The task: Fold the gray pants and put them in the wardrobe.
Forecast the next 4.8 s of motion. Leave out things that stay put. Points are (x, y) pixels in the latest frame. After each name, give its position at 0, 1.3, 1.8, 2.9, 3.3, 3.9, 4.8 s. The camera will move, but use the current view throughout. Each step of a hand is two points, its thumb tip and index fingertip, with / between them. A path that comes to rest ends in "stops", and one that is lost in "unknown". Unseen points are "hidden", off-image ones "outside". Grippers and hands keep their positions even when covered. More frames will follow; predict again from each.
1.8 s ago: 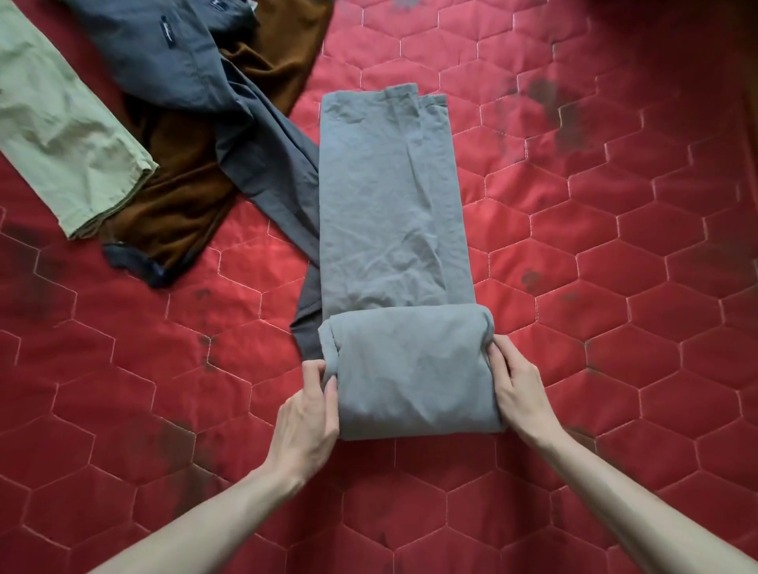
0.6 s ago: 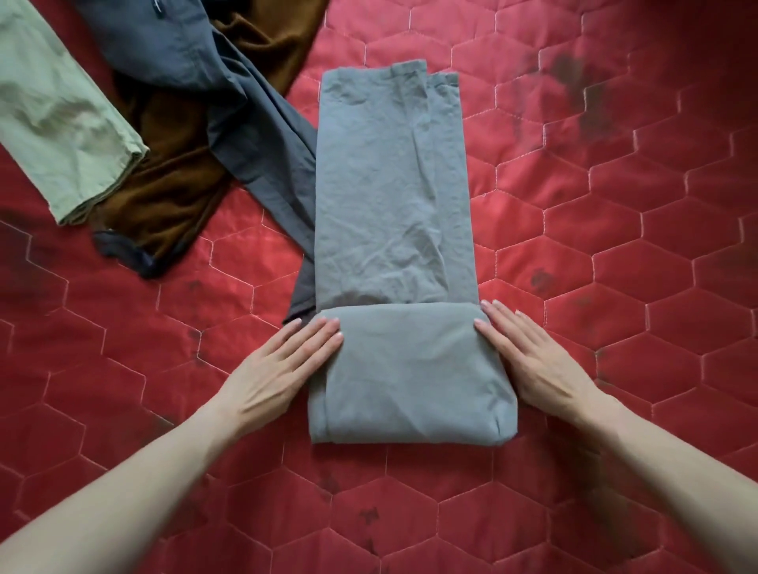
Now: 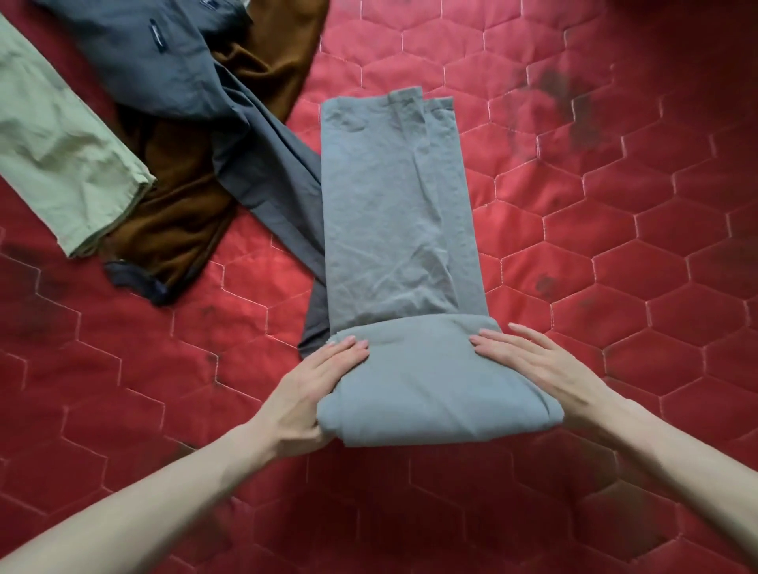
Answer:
light gray pants: (412, 296) (408, 254) (407, 255) (422, 269) (422, 254) (421, 255) (416, 264)
left hand: (346, 404)/(363, 348) (400, 295)/(387, 245) (319, 335)/(357, 281) (328, 266)/(350, 267) (370, 239)/(339, 213) (410, 259)/(393, 211) (384, 258)/(365, 262)
right hand: (505, 371)/(477, 341) (425, 280)/(436, 237) (499, 302)/(468, 266) (502, 257)/(483, 265) (484, 242)/(493, 247) (445, 248)/(465, 210) (453, 258)/(469, 241)

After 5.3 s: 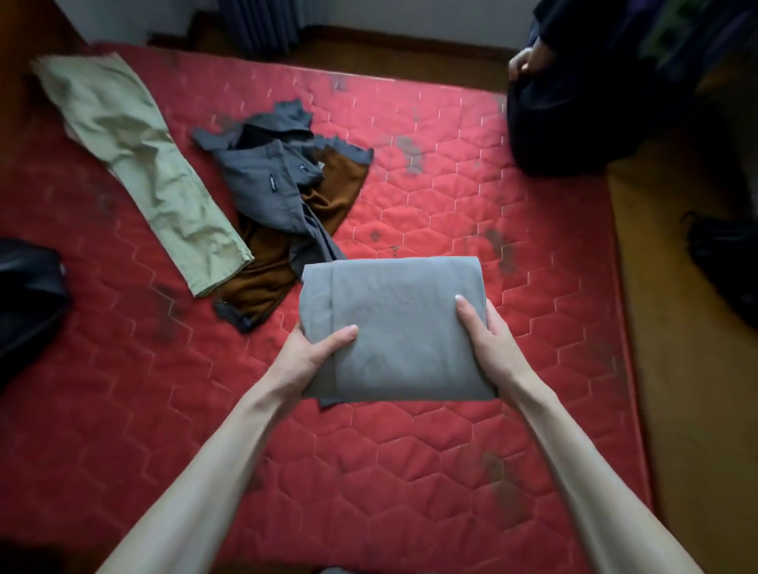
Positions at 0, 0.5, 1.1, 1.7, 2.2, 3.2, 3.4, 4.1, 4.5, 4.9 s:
light gray pants: (397, 329) (308, 444) hidden hidden hidden hidden hidden hidden hidden hidden
left hand: (356, 334)/(345, 313) (151, 516)/(148, 413) unknown
right hand: (457, 297)/(450, 297) (418, 342)/(401, 338) unknown

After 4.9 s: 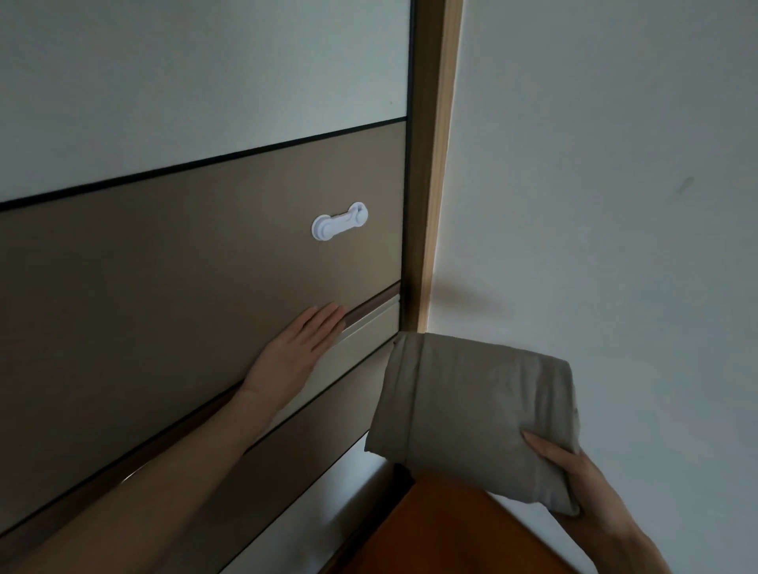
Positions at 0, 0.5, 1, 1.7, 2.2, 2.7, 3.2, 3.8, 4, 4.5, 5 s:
light gray pants: (476, 418) (449, 420) (402, 432) (398, 431) (412, 427) (437, 420) (418, 412) (387, 413) (376, 414) (319, 422) (274, 422)
sliding wardrobe door with white safety latch: (207, 296) (137, 333) (37, 385) outside outside stops
plain paneled sliding wardrobe door: hidden hidden hidden hidden (212, 265) (186, 269) (161, 273) (116, 270) (88, 289) outside outside
left hand: (310, 348)/(344, 316) (271, 381)/(292, 345) (269, 396)/(284, 353) (272, 399)/(270, 381) (300, 364)/(318, 329) (329, 333)/(336, 295) (290, 360)/(294, 327) (229, 418)/(227, 372) (206, 430)/(203, 384) (145, 445)/(134, 422) (182, 411)/(235, 430)
right hand: (521, 437)/(516, 414) (494, 433)/(488, 410) (448, 446)/(439, 426) (438, 444)/(443, 427) (453, 439)/(457, 423) (479, 433)/(482, 410) (460, 423)/(462, 403) (427, 424)/(427, 405) (416, 424)/(420, 405) (357, 431)/(366, 413) (320, 423)/(323, 407)

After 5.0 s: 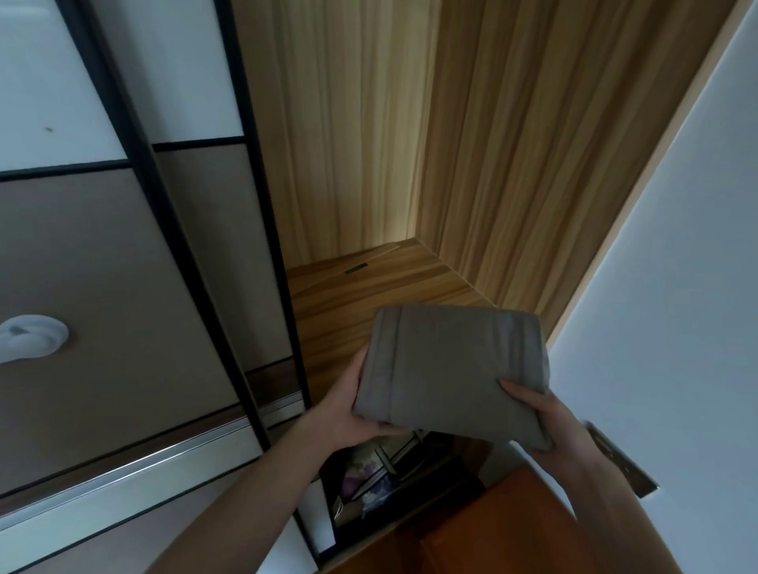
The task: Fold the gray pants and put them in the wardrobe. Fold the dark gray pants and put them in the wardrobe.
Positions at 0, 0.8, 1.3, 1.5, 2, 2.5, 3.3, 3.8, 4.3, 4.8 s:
light gray pants: (455, 372) (425, 342) (397, 330) (392, 331) (394, 332) (392, 332) (403, 335) (403, 335) (403, 335) hidden
left hand: (387, 340)/(411, 370) (399, 336)/(379, 334) (380, 324)/(350, 321) (377, 326)/(349, 320) (373, 331)/(339, 317) (386, 333)/(363, 316) (397, 335)/(378, 303) (476, 409)/(467, 354) outside unknown
right hand: (502, 384)/(490, 372) (460, 341)/(454, 337) (421, 311)/(431, 305) (421, 318)/(430, 307) (427, 311)/(434, 294) (414, 320)/(420, 297) (465, 335)/(490, 299) (590, 461)/(653, 419) unknown

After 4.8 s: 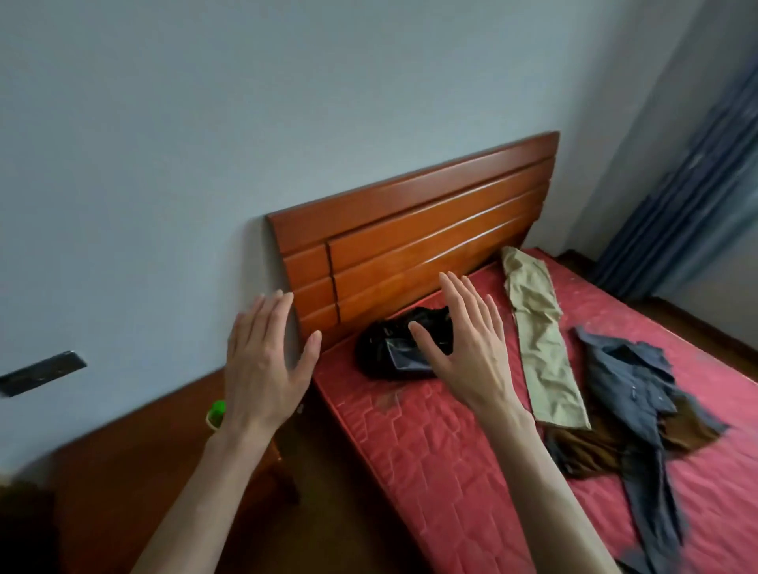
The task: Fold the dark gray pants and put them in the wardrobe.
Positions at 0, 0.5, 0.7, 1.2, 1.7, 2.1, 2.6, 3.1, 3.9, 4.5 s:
dark gray pants: (634, 396) (634, 396) (634, 396) (634, 396) (634, 396) (634, 396) (627, 390) (634, 386) (642, 401) (651, 406)
left hand: (315, 332)/(286, 294) (538, 384)/(512, 346) (589, 383)/(565, 347) (595, 339)/(581, 318) (587, 357)/(576, 344) (586, 385)/(577, 375) (598, 400)/(590, 393) (596, 382)/(602, 366) (618, 428)/(623, 425) (614, 422)/(621, 423)
right hand: (415, 321)/(445, 274) (620, 403)/(658, 369) (662, 412)/(700, 386) (661, 367)/(693, 355) (631, 386)/(655, 378) (622, 406)/(642, 403) (636, 408)/(659, 416) (621, 418)/(619, 407) (633, 429)/(667, 424) (662, 452)/(663, 438)

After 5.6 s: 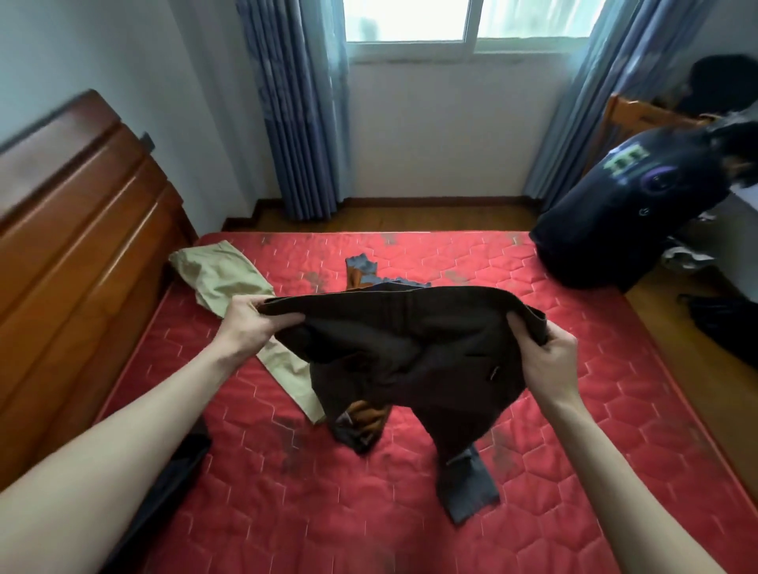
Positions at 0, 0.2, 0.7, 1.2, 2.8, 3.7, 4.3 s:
dark gray pants: (409, 361) (416, 372) (409, 526) outside outside outside (380, 555)
left hand: (302, 321)/(298, 312) (281, 305)/(279, 300) (162, 266)/(165, 257) (97, 285)/(114, 276) (277, 269)/(333, 245) outside (275, 304)/(283, 289)
right hand: (511, 313)/(507, 331) (539, 290)/(529, 306) (699, 310)/(681, 328) (685, 293)/(672, 311) unknown

